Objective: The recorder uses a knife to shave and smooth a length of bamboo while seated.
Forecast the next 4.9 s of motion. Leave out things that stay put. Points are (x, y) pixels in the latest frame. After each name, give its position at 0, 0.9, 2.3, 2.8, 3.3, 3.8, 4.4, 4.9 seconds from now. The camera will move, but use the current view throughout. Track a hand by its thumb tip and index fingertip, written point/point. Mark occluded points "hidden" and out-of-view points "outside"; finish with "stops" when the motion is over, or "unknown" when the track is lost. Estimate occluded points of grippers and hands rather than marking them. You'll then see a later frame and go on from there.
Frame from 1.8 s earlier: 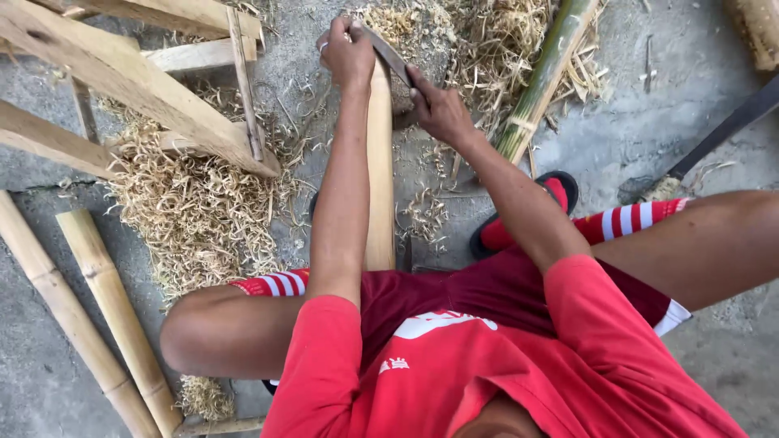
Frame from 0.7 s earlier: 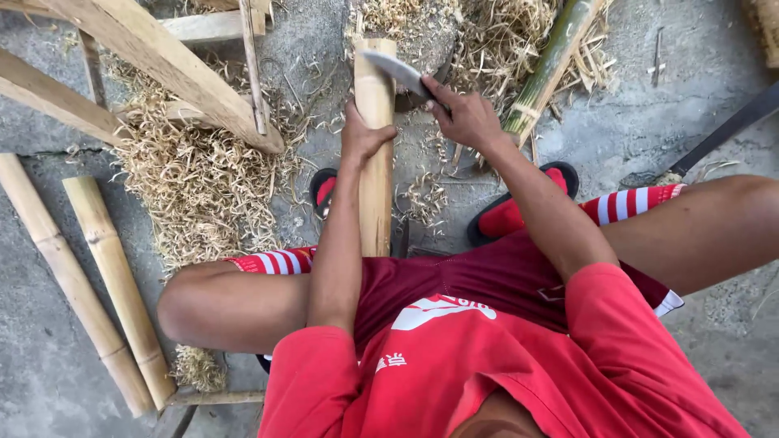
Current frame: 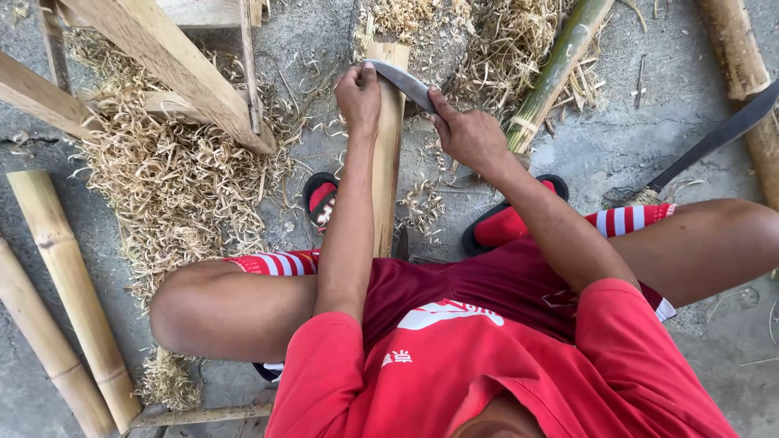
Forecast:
wooden-handled knife: (424, 95) (414, 76) (411, 79) (414, 96) (409, 82) (412, 76) stops
left hand: (369, 65)/(372, 74) (356, 47)/(363, 49) (353, 53)/(362, 61) (358, 62)/(362, 70) (354, 52)/(358, 55) (352, 42)/(359, 50) (349, 31)/(354, 38) (353, 39)/(357, 46)
right hand: (432, 118)/(431, 89) (423, 93)/(423, 64) (420, 99)/(421, 71) (428, 116)/(424, 87) (425, 101)/(420, 73) (422, 95)/(421, 65) (418, 86)/(413, 58) (423, 97)/(418, 66)

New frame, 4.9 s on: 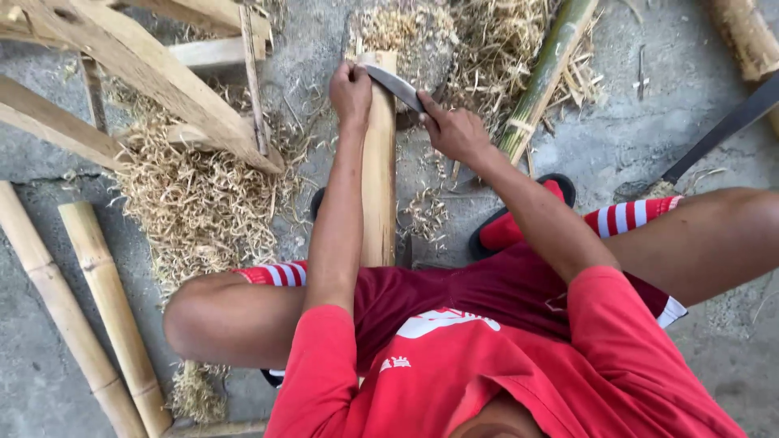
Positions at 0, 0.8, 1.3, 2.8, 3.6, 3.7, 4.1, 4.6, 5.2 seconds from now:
wooden-handled knife: (411, 96) (412, 98) (415, 105) (409, 93) (408, 78) (407, 80) (406, 73) (411, 81) (415, 104)
left hand: (359, 68)/(363, 73) (361, 67)/(363, 75) (362, 74)/(368, 80) (356, 59)/(359, 69) (355, 51)/(361, 57) (351, 53)/(357, 62) (351, 43)/(358, 53) (356, 52)/(359, 57) (363, 72)/(363, 81)
right hand: (425, 117)/(419, 88) (422, 114)/(416, 84) (427, 122)/(423, 97) (421, 111)/(416, 85) (424, 97)/(419, 72) (422, 95)/(417, 70) (418, 89)/(415, 65) (424, 95)/(418, 71) (427, 121)/(423, 95)

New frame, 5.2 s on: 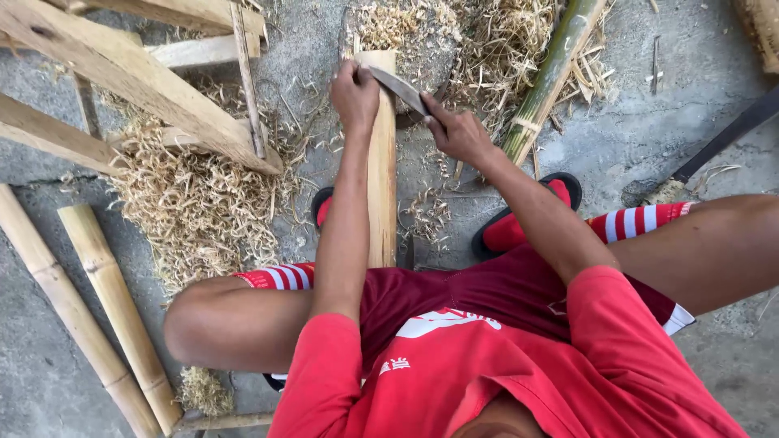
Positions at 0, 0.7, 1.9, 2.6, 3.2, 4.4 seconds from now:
wooden-handled knife: (416, 101) (457, 50) (577, 72) (489, 80) (478, 102) (466, 121)
long pale shaved bamboo pole: (381, 198) (386, 198) (399, 162) (388, 184) (385, 179) (362, 183)
left hand: (363, 67)/(363, 77) (377, 92)/(354, 80) (398, 78)/(366, 61) (414, 142)/(363, 101) (411, 96)/(353, 67) (374, 99)/(372, 98)
right hand: (428, 119)/(425, 91) (459, 73)/(464, 35) (592, 41)/(584, 41) (481, 77)/(482, 66) (466, 101)/(467, 76) (409, 119)/(407, 101)

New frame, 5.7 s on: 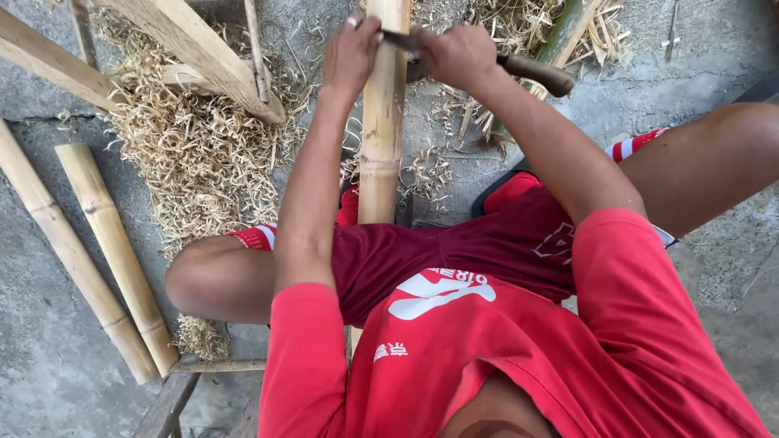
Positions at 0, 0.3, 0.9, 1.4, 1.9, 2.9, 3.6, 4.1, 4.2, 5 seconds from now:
wooden-handled knife: (475, 57) (469, 75) (466, 116) (460, 136) (465, 62) (458, 154) (471, 54) (467, 114) (466, 120) (454, 109)
long pale shaved bamboo pole: (381, 140) (381, 140) (381, 140) (381, 140) (381, 140) (381, 140) (381, 140) (381, 140) (381, 140) (373, 108)
left hand: (380, 32)/(375, 29) (373, 46)/(376, 41) (367, 100)/(375, 95) (369, 127)/(370, 127) (372, 33)/(373, 36) (366, 139)/(364, 145) (377, 31)/(376, 30) (378, 99)/(376, 97) (378, 105)/(374, 105) (399, 141)/(357, 106)
right hand: (414, 51)/(419, 41) (416, 61)/(418, 46) (412, 112)/(411, 97) (411, 143)/(407, 126) (417, 53)/(429, 53) (408, 153)/(424, 153) (415, 47)/(428, 42) (409, 110)/(429, 106) (407, 117)/(426, 113) (423, 80)/(433, 97)

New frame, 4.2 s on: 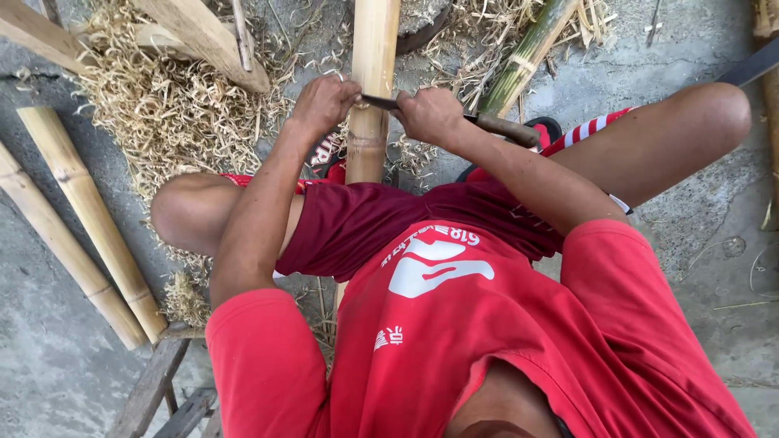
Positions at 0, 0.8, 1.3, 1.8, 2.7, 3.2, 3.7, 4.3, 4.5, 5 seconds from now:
wooden-handled knife: (453, 117) (441, 105) (462, 30) (461, 59) (457, 52) (449, 114) (457, 65) (462, 54) (456, 78) (454, 105)
long pale shaved bamboo pole: (369, 114) (353, 117) (368, 110) stops
left hand: (359, 97)/(356, 97) (382, 135)/(336, 95) outside (364, 31)/(360, 28) (359, 21)/(353, 24) (353, 103)/(351, 105) (359, 41)/(349, 48) (364, 29)/(356, 35) (366, 43)/(357, 44) (361, 92)/(355, 91)
right hand: (391, 112)/(411, 106) (408, 73)/(419, 90) (401, 21)/(420, 17) (396, 52)/(418, 47) (394, 42)/(412, 39) (392, 117)/(409, 112) (394, 64)/(416, 60) (402, 51)/(421, 47) (402, 66)/(421, 63) (396, 107)/(417, 106)

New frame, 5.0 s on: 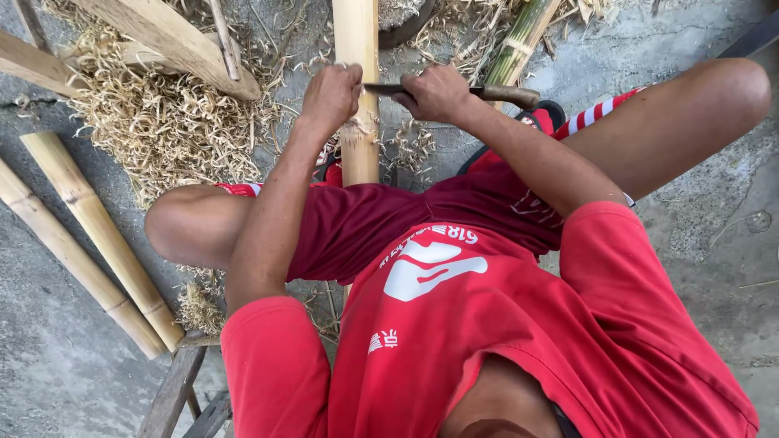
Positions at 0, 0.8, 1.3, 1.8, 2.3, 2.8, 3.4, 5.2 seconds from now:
wooden-handled knife: (453, 92) (444, 107) (445, 110) (440, 119) (434, 128) (446, 113) (450, 54) outside
long pale shaved bamboo pole: (359, 114) (359, 114) (359, 114) (359, 114) (359, 114) (362, 133) (364, 138) (383, 101)
left hand: (359, 87)/(353, 86) (335, 75)/(334, 69) (333, 70)/(331, 66) (340, 61)/(337, 57) (345, 59)/(339, 51) (355, 55)/(338, 37) (377, 111)/(329, 59) outside
right hand: (395, 99)/(416, 96) (396, 110)/(412, 109) (399, 125)/(416, 124) (396, 131)/(411, 130) (397, 145)/(409, 141) (404, 125)/(419, 121) (431, 47)/(447, 57) outside

